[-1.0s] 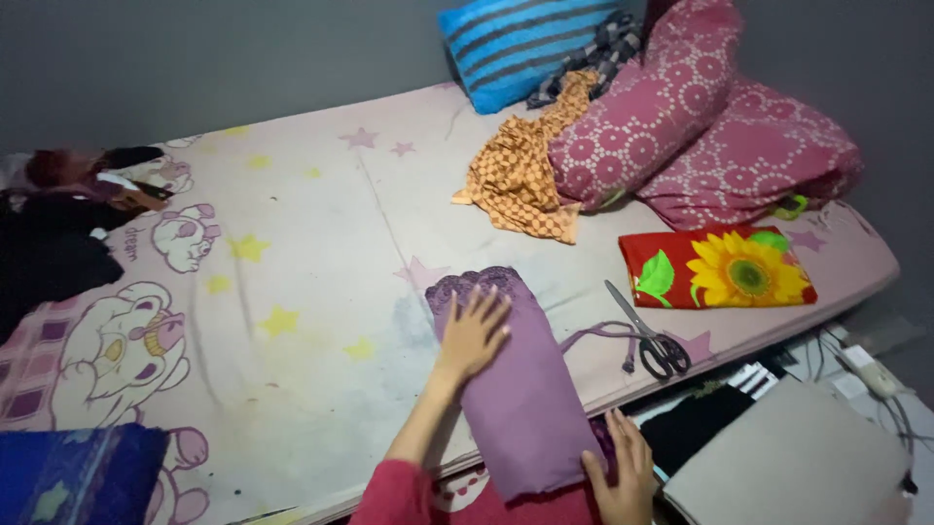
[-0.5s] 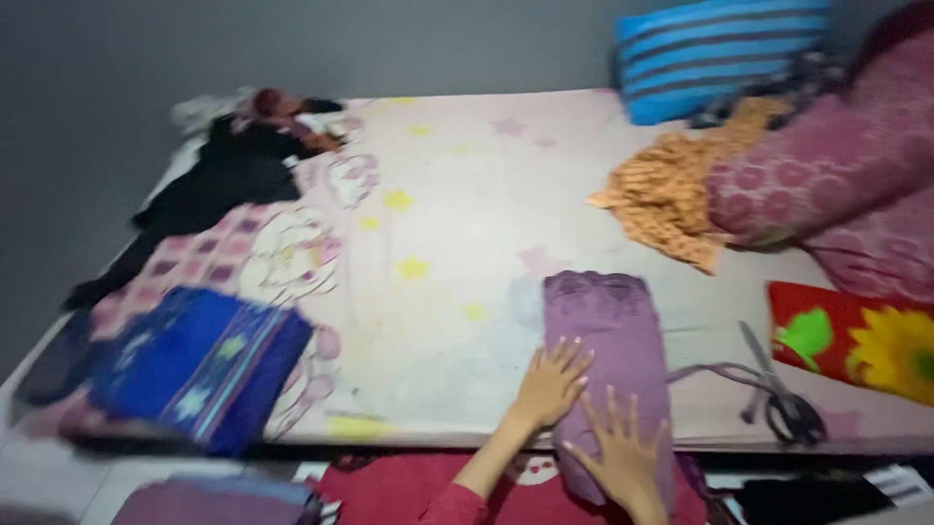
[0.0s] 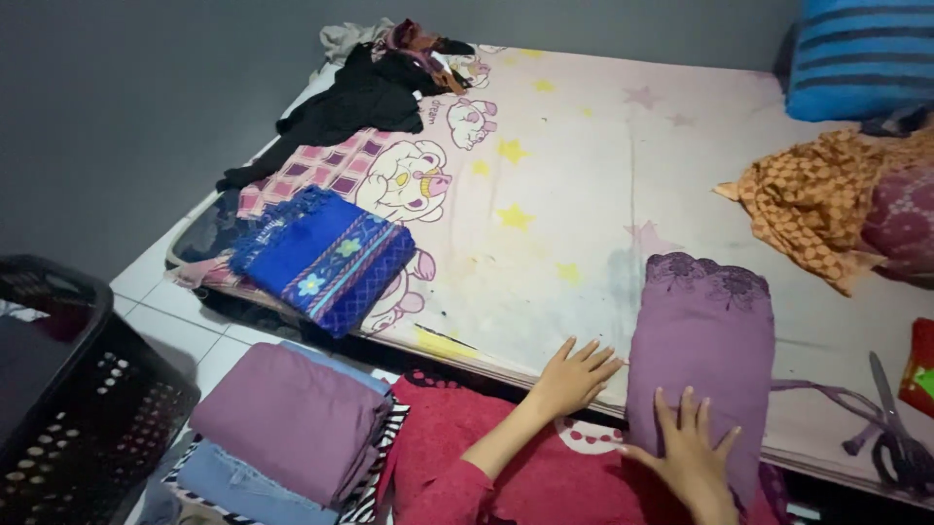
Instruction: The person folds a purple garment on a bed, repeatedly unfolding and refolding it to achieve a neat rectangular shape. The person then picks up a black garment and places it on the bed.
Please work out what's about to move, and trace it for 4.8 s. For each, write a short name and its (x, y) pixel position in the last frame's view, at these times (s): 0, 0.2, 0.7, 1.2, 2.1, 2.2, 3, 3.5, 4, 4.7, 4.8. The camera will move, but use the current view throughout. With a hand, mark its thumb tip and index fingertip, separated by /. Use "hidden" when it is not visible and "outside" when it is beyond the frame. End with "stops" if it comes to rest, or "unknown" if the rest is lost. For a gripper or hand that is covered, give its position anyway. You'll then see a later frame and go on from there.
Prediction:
purple lace-trimmed garment: (703, 372) (693, 377) (652, 355) (617, 360) (606, 339) (603, 339) (593, 340) (594, 340) (620, 337) (536, 326) (462, 325)
left hand: (605, 385)/(621, 362) (639, 420)/(654, 381) (570, 373)/(565, 380) unknown
right hand: (617, 448)/(658, 391) (729, 438)/(761, 437) (669, 427)/(674, 386) (702, 475)/(674, 426) (686, 314)/(703, 303) (688, 310)/(703, 308) (802, 441)/(805, 459) (832, 383)/(843, 376) (641, 352)/(655, 317) (626, 323)/(616, 322) (545, 338)/(538, 327)

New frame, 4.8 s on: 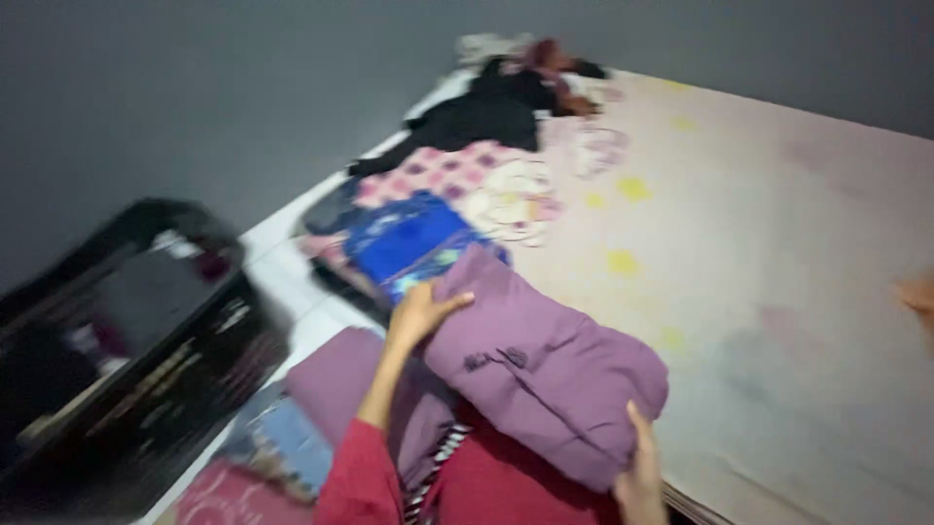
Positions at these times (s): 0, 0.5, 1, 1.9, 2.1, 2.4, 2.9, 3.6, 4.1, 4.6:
purple lace-trimmed garment: (543, 367) (365, 410) stops
black long-sleeved garment: (474, 124) (474, 124) (474, 124) (474, 124) (474, 124) (474, 124) (474, 124) (469, 125) (464, 123) (548, 251)
left hand: (472, 295)/(457, 297) (298, 320)/(304, 330) (295, 312)/(288, 307) (370, 331)/(358, 332) (373, 325)/(359, 335) (382, 299)/(367, 298) (476, 230)/(475, 226) (480, 216)/(470, 219) (477, 204)/(472, 210) (500, 248)/(499, 208)

